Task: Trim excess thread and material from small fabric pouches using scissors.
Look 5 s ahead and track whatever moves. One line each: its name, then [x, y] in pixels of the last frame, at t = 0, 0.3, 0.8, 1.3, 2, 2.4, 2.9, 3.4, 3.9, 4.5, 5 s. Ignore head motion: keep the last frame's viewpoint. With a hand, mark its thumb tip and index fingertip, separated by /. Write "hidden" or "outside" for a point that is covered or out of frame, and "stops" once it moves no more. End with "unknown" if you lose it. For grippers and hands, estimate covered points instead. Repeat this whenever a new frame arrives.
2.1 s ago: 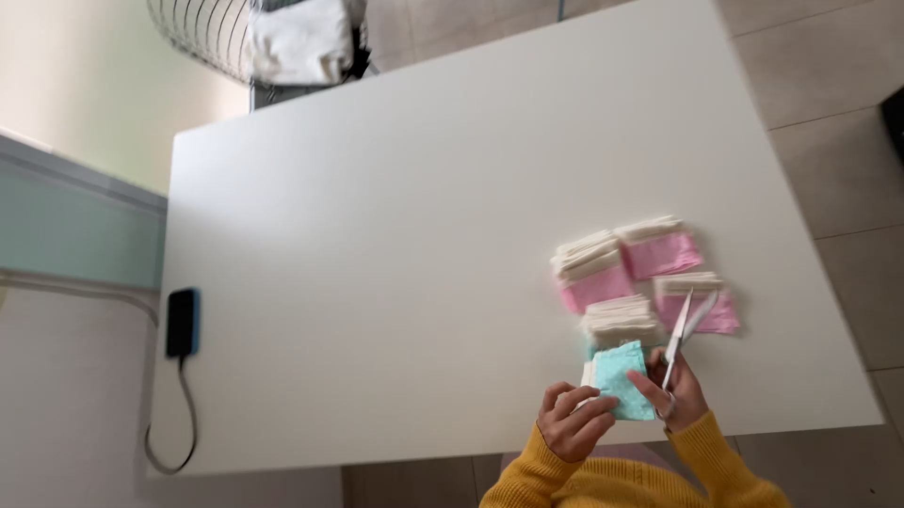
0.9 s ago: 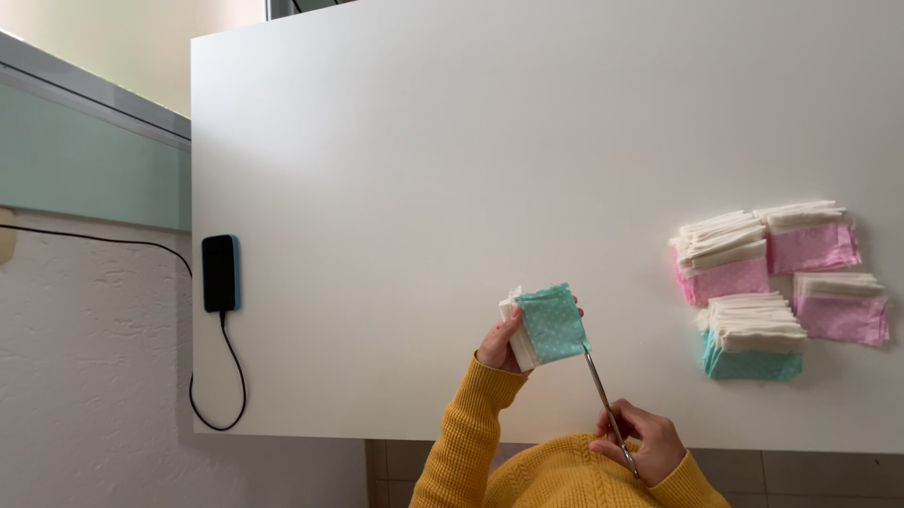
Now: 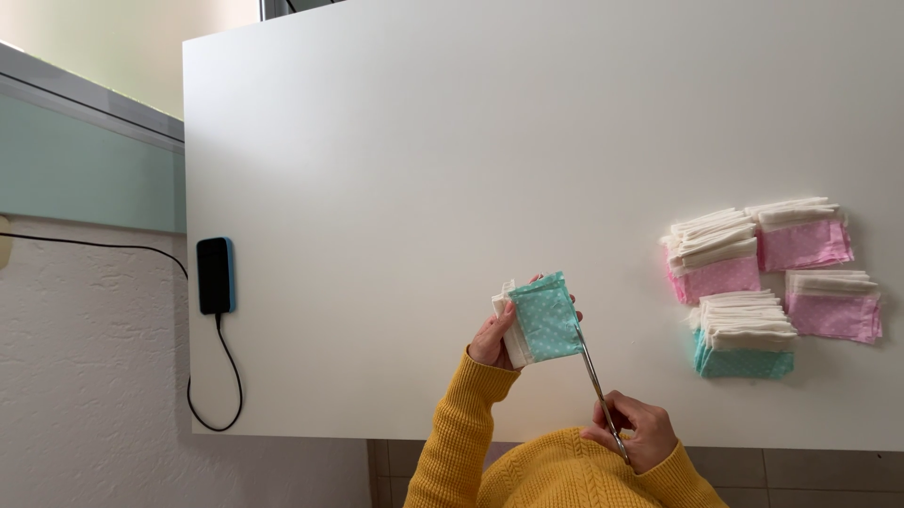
metal scissors: [599, 392] [601, 390] [605, 393] [604, 380] [605, 378] [606, 371] [607, 368] [604, 355] [608, 304] [610, 294] [600, 389]
teal and white fabric pouch: [540, 320] [545, 319] [550, 320] [555, 331] [560, 336] [564, 339] [564, 340] [563, 341] [546, 372] [534, 355] [510, 329]
left hand: [511, 300]/[545, 276] [513, 298]/[545, 269] [518, 300]/[552, 272] [529, 311]/[559, 280] [535, 317]/[568, 290] [535, 322]/[566, 316] [534, 323]/[555, 327] [535, 321]/[557, 326] [548, 345]/[564, 315] [515, 335]/[530, 325] [487, 317]/[505, 318]
right hand: [582, 430]/[603, 423] [584, 425]/[609, 423] [588, 427]/[611, 429] [584, 419]/[606, 414] [585, 415]/[606, 412] [582, 407]/[604, 402] [584, 406]/[604, 401] [581, 392]/[604, 387] [579, 349]/[591, 332] [561, 339]/[583, 319] [591, 433]/[592, 404]

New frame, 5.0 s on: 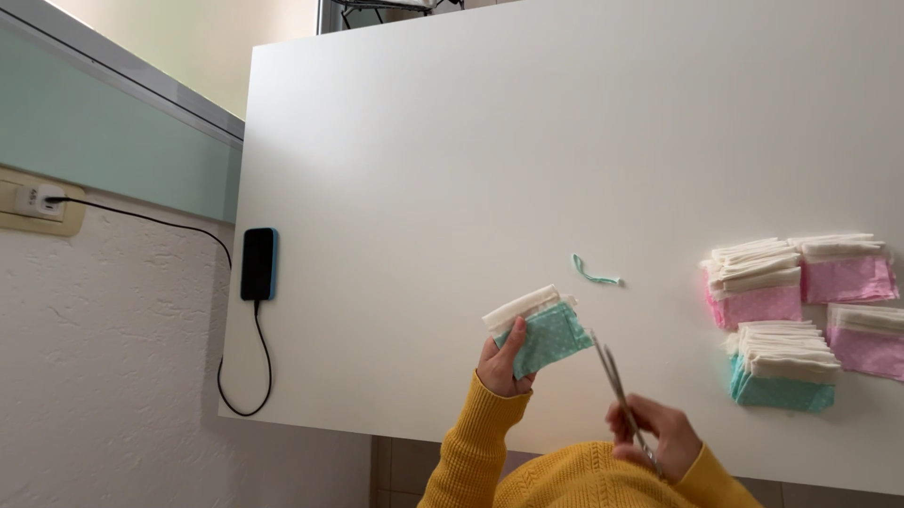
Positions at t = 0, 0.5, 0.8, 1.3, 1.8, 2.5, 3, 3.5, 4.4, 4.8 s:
metal scissors: [623, 402] [618, 391] [628, 385] [642, 315] [647, 304] [637, 384] [631, 365] [631, 356] [658, 301] [664, 312]
teal and white fabric pouch: [538, 333] [548, 337] [546, 334] [557, 345] [564, 350] [576, 382] [581, 366] [585, 349] [581, 349] [574, 345]
left hand: [516, 319]/[533, 322] [529, 324]/[543, 330] [527, 321]/[542, 328] [542, 336]/[555, 333] [539, 344]/[557, 327] [585, 349]/[587, 347] [588, 332]/[585, 334] [589, 319]/[591, 317] [575, 327]/[582, 310] [488, 352]/[556, 300]
right hand: [612, 445]/[614, 417] [603, 435]/[613, 412] [610, 427]/[612, 406] [593, 359]/[615, 335] [598, 342]/[621, 327] [648, 438]/[633, 408] [638, 418]/[639, 389] [629, 398]/[643, 374] [610, 339]/[632, 323] [604, 336]/[629, 322]

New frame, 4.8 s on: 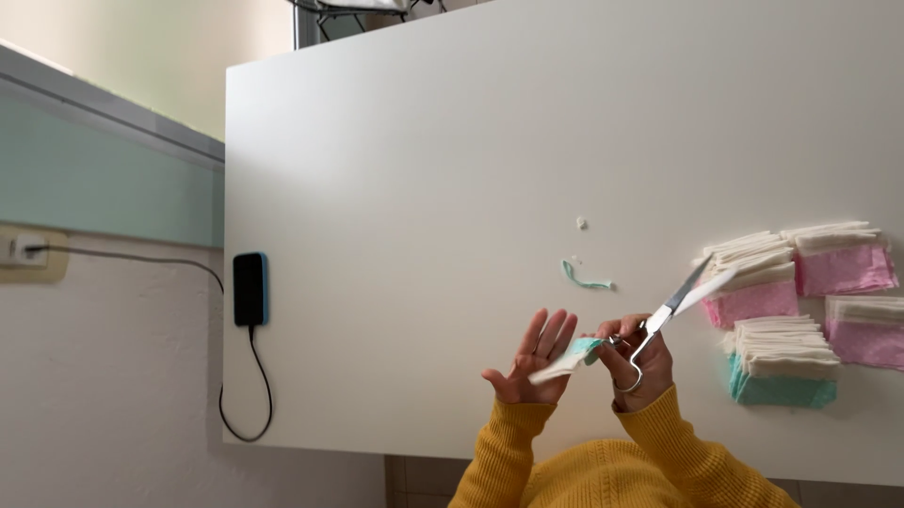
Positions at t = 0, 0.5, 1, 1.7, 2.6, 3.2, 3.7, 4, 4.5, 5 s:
metal scissors: [658, 320] [657, 317] [635, 348] [618, 392] [638, 328] [637, 389] [644, 401] [638, 388] [642, 389] [652, 390]
teal and white fabric pouch: [569, 358] [559, 352] [535, 349] [531, 348] [573, 392] [565, 396] [573, 378] [579, 379] [581, 379] [585, 384]
left hand: [480, 374]/[548, 314] [567, 348]/[574, 328] [532, 332]/[543, 317] [532, 331]/[542, 312] [520, 348]/[538, 326] [573, 364]/[573, 360] [585, 373]/[583, 372] [586, 369]/[584, 368] stops
right hand: [598, 347]/[623, 332] [602, 347]/[625, 334] [609, 388]/[619, 363] [609, 438]/[614, 412] [604, 387]/[620, 366] [634, 438]/[631, 399] [653, 463]/[641, 403] [655, 448]/[644, 388] [663, 451]/[651, 391] [675, 443]/[669, 397]

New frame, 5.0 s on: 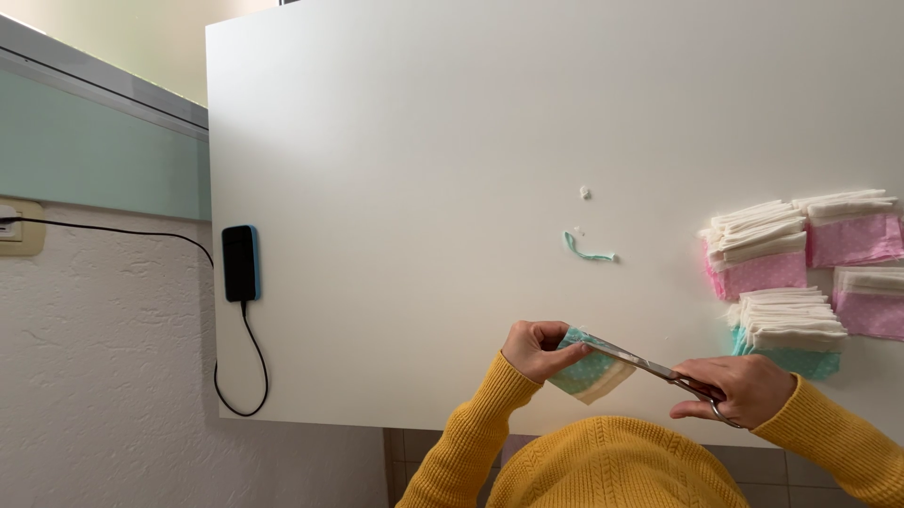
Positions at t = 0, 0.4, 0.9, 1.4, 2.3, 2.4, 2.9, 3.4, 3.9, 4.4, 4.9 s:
metal scissors: [654, 368] [657, 371] [648, 358] [653, 334] [798, 356] [793, 363] [781, 352] [889, 434] [692, 334] [684, 311] [657, 374]
teal and white fabric pouch: [589, 367] [593, 369] [608, 355] [619, 315] [533, 283] [530, 292] [491, 323] stops
teal and white fabric pouch: hidden hidden hidden hidden hidden hidden [759, 341] [791, 381] [660, 357] [580, 336] [561, 328]
left hand: [586, 347]/[588, 343] [593, 347]/[592, 346] [602, 340]/[605, 337] [617, 316]/[615, 313] [551, 334]/[537, 289] [541, 340]/[528, 294] [554, 382]/[535, 338] [654, 436]/[685, 408] [614, 327]/[637, 296] [571, 329]/[583, 310] [531, 317]/[552, 297]
right hand: [677, 421]/[670, 375] [679, 419]/[677, 379] [663, 406]/[665, 368] [667, 380]/[669, 348] [766, 361]/[786, 350] [781, 357]/[796, 339] [797, 347]/[802, 335] [842, 429]/[863, 417] [663, 358]/[677, 339] [638, 345]/[662, 330] [637, 416]/[646, 393]

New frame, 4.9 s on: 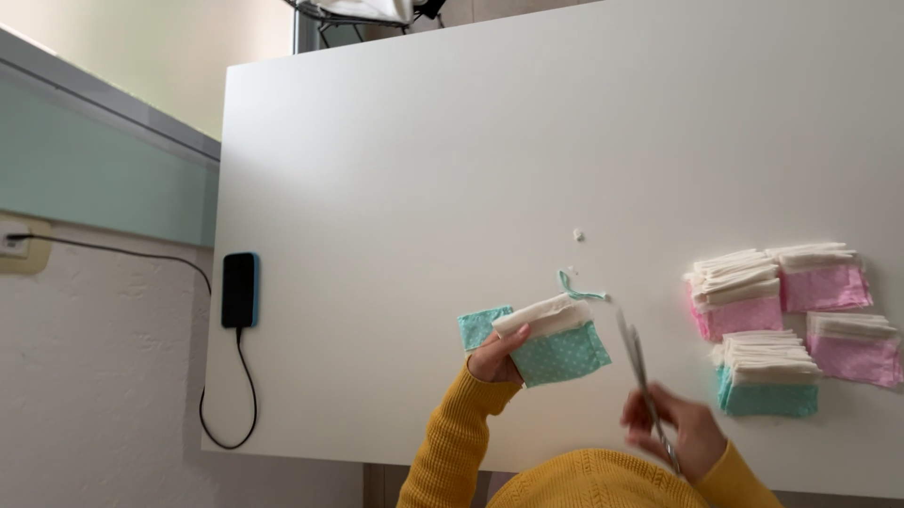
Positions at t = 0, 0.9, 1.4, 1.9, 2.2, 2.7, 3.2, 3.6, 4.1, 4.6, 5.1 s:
metal scissors: [644, 388] [624, 393] [628, 388] [626, 379] [617, 363] [616, 358] [607, 344] [599, 342] [598, 338] [607, 326] [646, 290]
teal and white fabric pouch: [552, 340] [550, 337] [556, 335] [564, 341] [564, 340] [564, 333] [560, 320] [555, 316] stops
left hand: [524, 328]/[544, 312] [525, 319]/[545, 307] [531, 317]/[553, 304] [540, 323]/[558, 311] [542, 321]/[560, 310] [542, 313]/[560, 304] [540, 300]/[554, 294] [538, 292]/[553, 291] [536, 295]/[552, 294] [530, 297]/[547, 293] [518, 315]/[539, 296]
right hand: [626, 429]/[634, 408] [609, 438]/[621, 414] [612, 431]/[632, 418] [606, 420]/[619, 400] [597, 407]/[612, 387] [596, 396]/[615, 387] [588, 377]/[607, 373] [581, 371]/[598, 374] [579, 369]/[592, 369] [583, 355]/[591, 353] [591, 322]/[611, 306]

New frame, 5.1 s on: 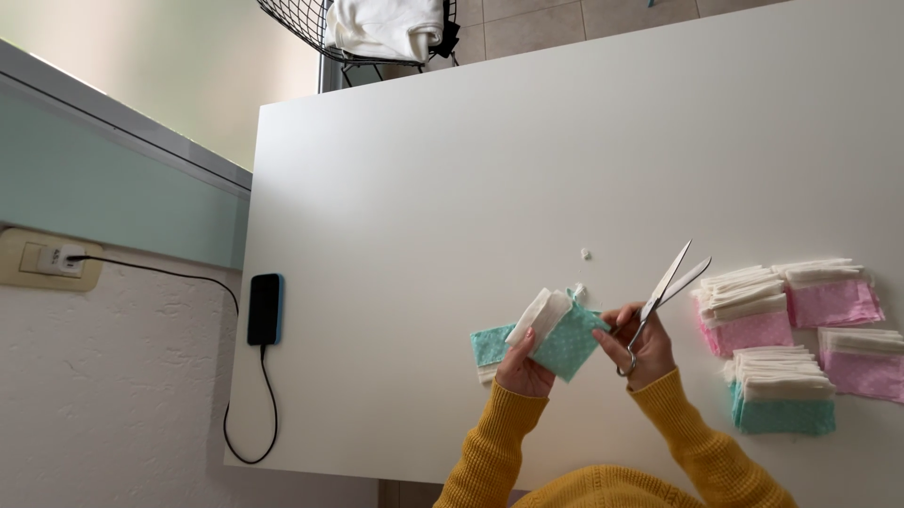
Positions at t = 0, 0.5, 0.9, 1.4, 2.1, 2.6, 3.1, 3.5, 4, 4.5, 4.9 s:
metal scissors: [651, 306] [607, 431] [629, 433] [621, 425] [621, 418] [622, 414] [623, 402] [622, 399] [623, 396] [620, 377] [612, 372]
teal and white fabric pouch: [558, 334] [557, 361] [554, 353] [555, 348] [554, 344] [556, 343] [563, 350] [564, 352] [567, 354] [572, 355] [571, 344]
left hand: [527, 329]/[548, 311] [517, 353]/[551, 341] [534, 356]/[554, 334] [530, 354]/[550, 338] [532, 349]/[553, 325] [532, 349]/[557, 324] [540, 357]/[560, 338] [539, 356]/[559, 339] [543, 356]/[563, 338] [547, 357]/[567, 342] [550, 344]/[569, 335]
right hand: [598, 337]/[618, 321] [590, 407]/[604, 407] [613, 469]/[613, 436] [599, 462]/[606, 431] [598, 452]/[615, 436] [601, 449]/[618, 438] [599, 438]/[614, 420] [598, 435]/[615, 418] [600, 431]/[617, 420] [595, 413]/[610, 392] [587, 394]/[606, 395]

